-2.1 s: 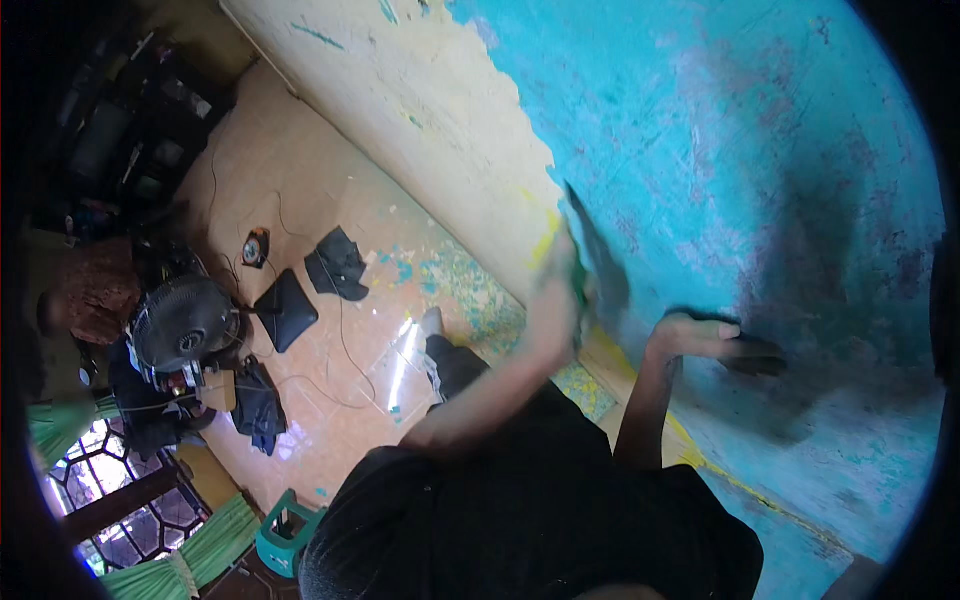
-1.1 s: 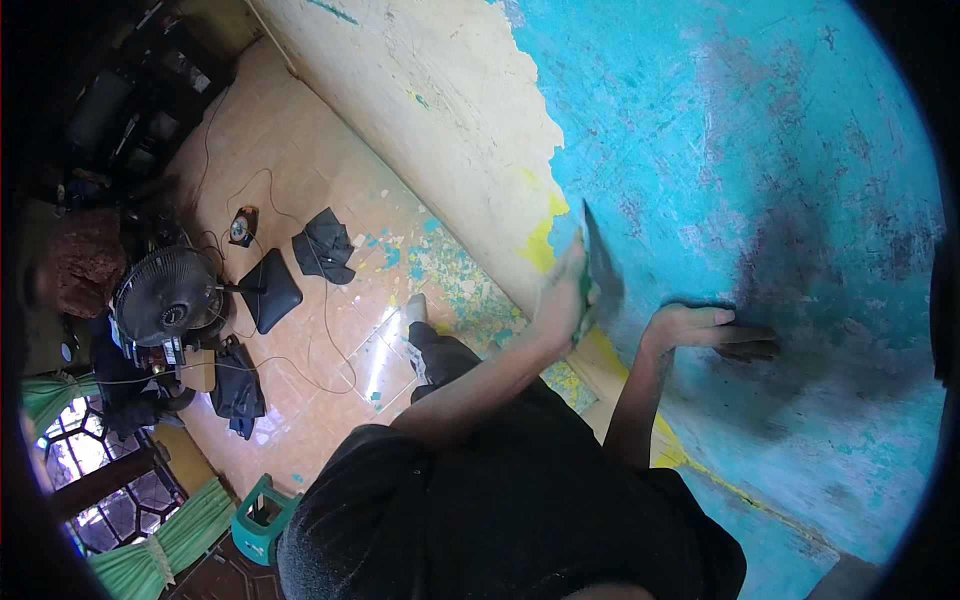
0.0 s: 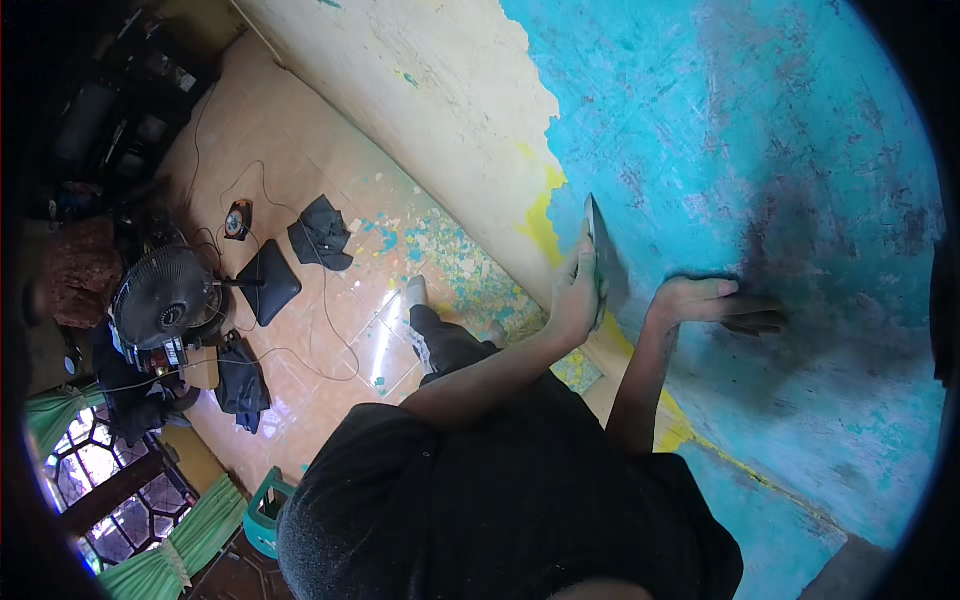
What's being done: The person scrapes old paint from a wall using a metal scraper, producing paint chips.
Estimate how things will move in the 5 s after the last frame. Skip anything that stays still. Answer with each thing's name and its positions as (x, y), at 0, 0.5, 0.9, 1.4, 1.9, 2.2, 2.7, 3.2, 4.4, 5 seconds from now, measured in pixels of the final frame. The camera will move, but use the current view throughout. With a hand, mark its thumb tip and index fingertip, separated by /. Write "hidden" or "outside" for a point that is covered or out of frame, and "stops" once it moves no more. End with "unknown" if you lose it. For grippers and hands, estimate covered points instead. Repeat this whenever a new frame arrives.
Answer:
green-handled metal scraper: (594, 247) (574, 226) (562, 217) (563, 218) (562, 205) (548, 182) (574, 185) (592, 187) (553, 164) (541, 167)
left hand: (585, 242)/(590, 223) (569, 223)/(568, 201) (558, 210)/(558, 191) (544, 199)/(552, 183) (542, 187)/(547, 170) (543, 177)/(556, 168) (569, 179)/(568, 156) (566, 161)/(584, 160) (550, 158)/(557, 141) (531, 150)/(557, 153)
right hand: (730, 282)/(776, 302) (729, 279)/(774, 299) (729, 277)/(774, 299) (726, 278)/(773, 295) (728, 280)/(772, 293) (730, 280)/(772, 291) (727, 282)/(770, 290) (722, 282)/(762, 289) (732, 283)/(768, 292) (746, 331)/(776, 325)

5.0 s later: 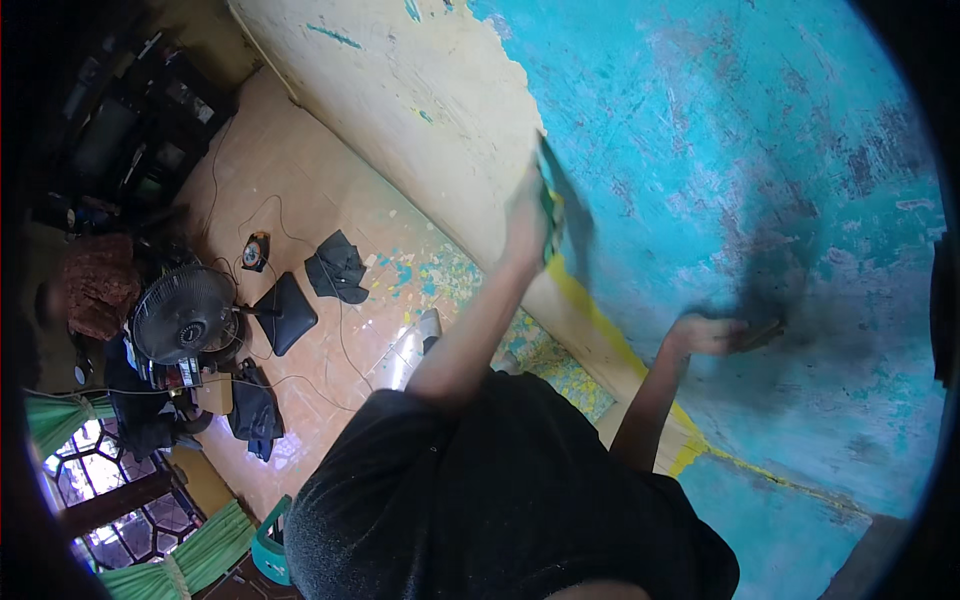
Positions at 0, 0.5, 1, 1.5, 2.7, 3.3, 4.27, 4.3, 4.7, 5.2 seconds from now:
green-handled metal scraper: (545, 187) (527, 183) (545, 173) (555, 182) (550, 169) (497, 112) (502, 112) (498, 98) (515, 120) (557, 228)
left hand: (535, 172)/(558, 174) (535, 193)/(525, 172) (560, 191)/(551, 172) (560, 192)/(557, 179) (553, 175)/(557, 162) (509, 120)/(516, 116) (524, 131)/(519, 114) (512, 108)/(518, 101) (525, 129)/(528, 115) (563, 233)/(569, 222)
right hand: (743, 320)/(771, 312) (752, 323)/(781, 322) (750, 326)/(780, 325) (752, 327)/(781, 329) (752, 325)/(780, 325) (751, 327)/(780, 327) (749, 321)/(778, 320) stops

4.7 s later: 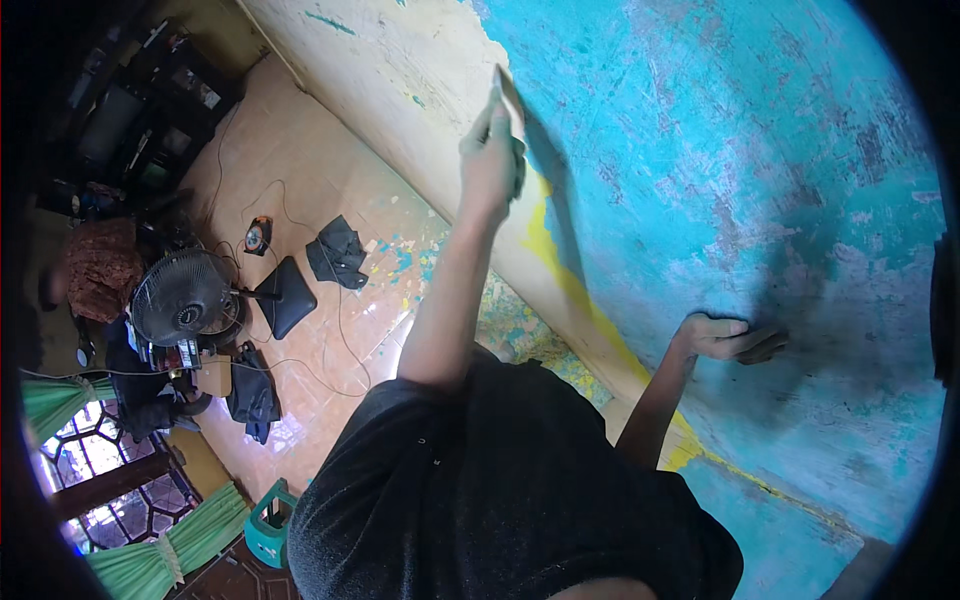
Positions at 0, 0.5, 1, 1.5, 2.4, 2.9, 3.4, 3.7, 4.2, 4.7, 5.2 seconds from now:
green-handled metal scraper: (498, 105) (545, 217) (552, 236) (553, 239) (548, 232) (543, 235) (541, 235) (532, 236) (532, 238) (532, 233) (516, 230)
left hand: (507, 114)/(513, 100) (551, 222)/(559, 211) (551, 228)/(556, 208) (550, 229)/(561, 212) (545, 215)/(556, 203) (540, 218)/(552, 202) (540, 215)/(556, 214) (531, 214)/(546, 219) (530, 215)/(542, 223) (533, 217)/(547, 224) (518, 212)/(527, 222)

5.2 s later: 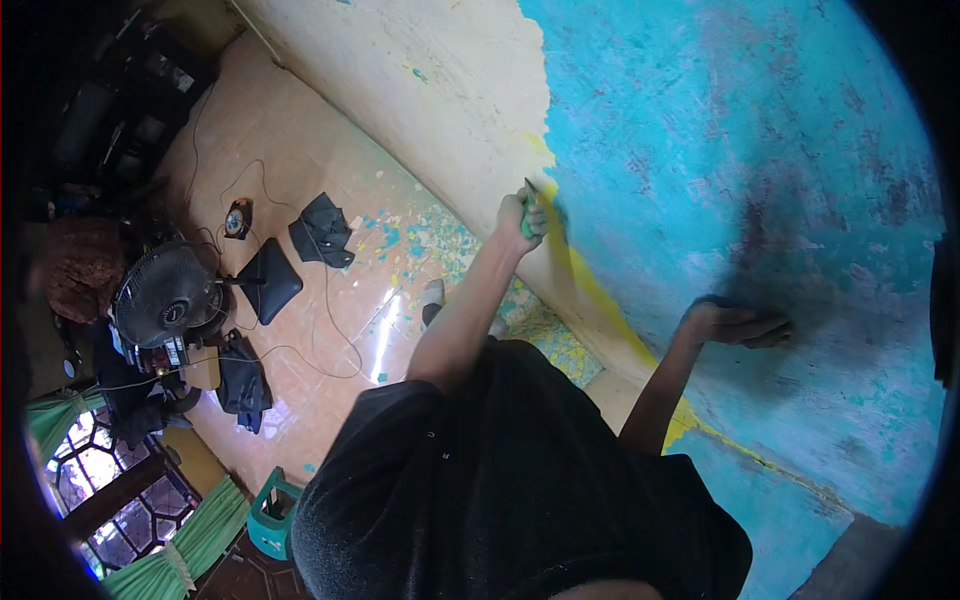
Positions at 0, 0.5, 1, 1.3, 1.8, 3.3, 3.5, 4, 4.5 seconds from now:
green-handled metal scraper: (528, 208) (547, 220) (563, 218) (568, 215) (567, 216) (561, 224) (562, 220) (551, 214) (547, 215)
left hand: (530, 190)/(540, 201) (543, 198)/(552, 215) (557, 214)/(573, 215) (560, 214)/(569, 206) (552, 206)/(560, 217) (552, 217)/(557, 228) (552, 214)/(558, 225) (542, 206)/(551, 215) (542, 208)/(549, 214)
right hand: (752, 308)/(779, 323) (748, 316)/(777, 321) (741, 322)/(769, 329) (740, 325)/(770, 331) unknown

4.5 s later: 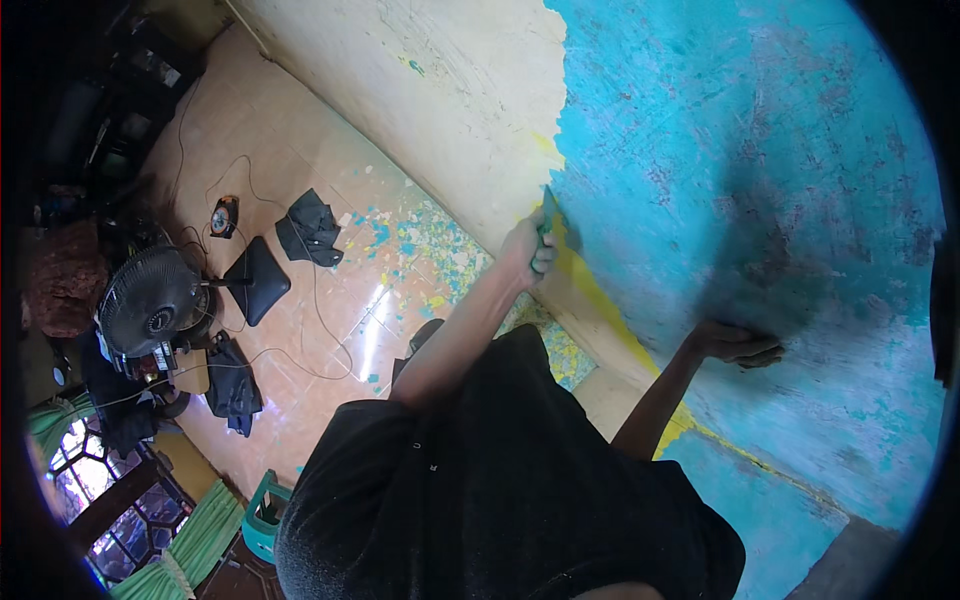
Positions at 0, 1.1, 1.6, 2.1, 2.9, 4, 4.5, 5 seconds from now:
green-handled metal scraper: (546, 219) (548, 232) (545, 232) (546, 234) (546, 241) (553, 250) (543, 250) (558, 254)
left hand: (540, 212)/(548, 218) (541, 215)/(550, 227) (535, 217)/(545, 231) (538, 219)/(549, 228) (544, 227)/(550, 241) (548, 235)/(551, 250) (545, 234)/(552, 246) (552, 240)/(559, 251)

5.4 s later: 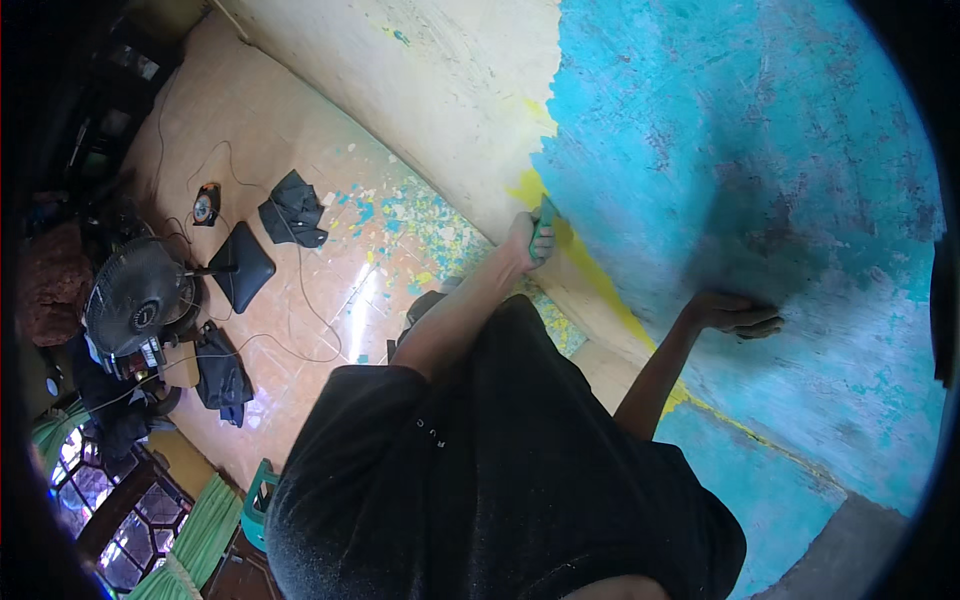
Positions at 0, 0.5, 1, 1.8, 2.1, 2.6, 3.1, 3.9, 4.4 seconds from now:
green-handled metal scraper: (542, 225) (551, 223) (551, 217) (538, 201) (533, 197) (527, 195) (542, 204) (543, 212) (541, 216)
left hand: (539, 212)/(550, 222) (545, 209)/(554, 220) (544, 201)/(554, 210) (533, 187)/(548, 194) (530, 185)/(547, 193) (526, 180)/(536, 187) (532, 188)/(547, 197) (536, 199)/(543, 204) (537, 198)/(543, 211)

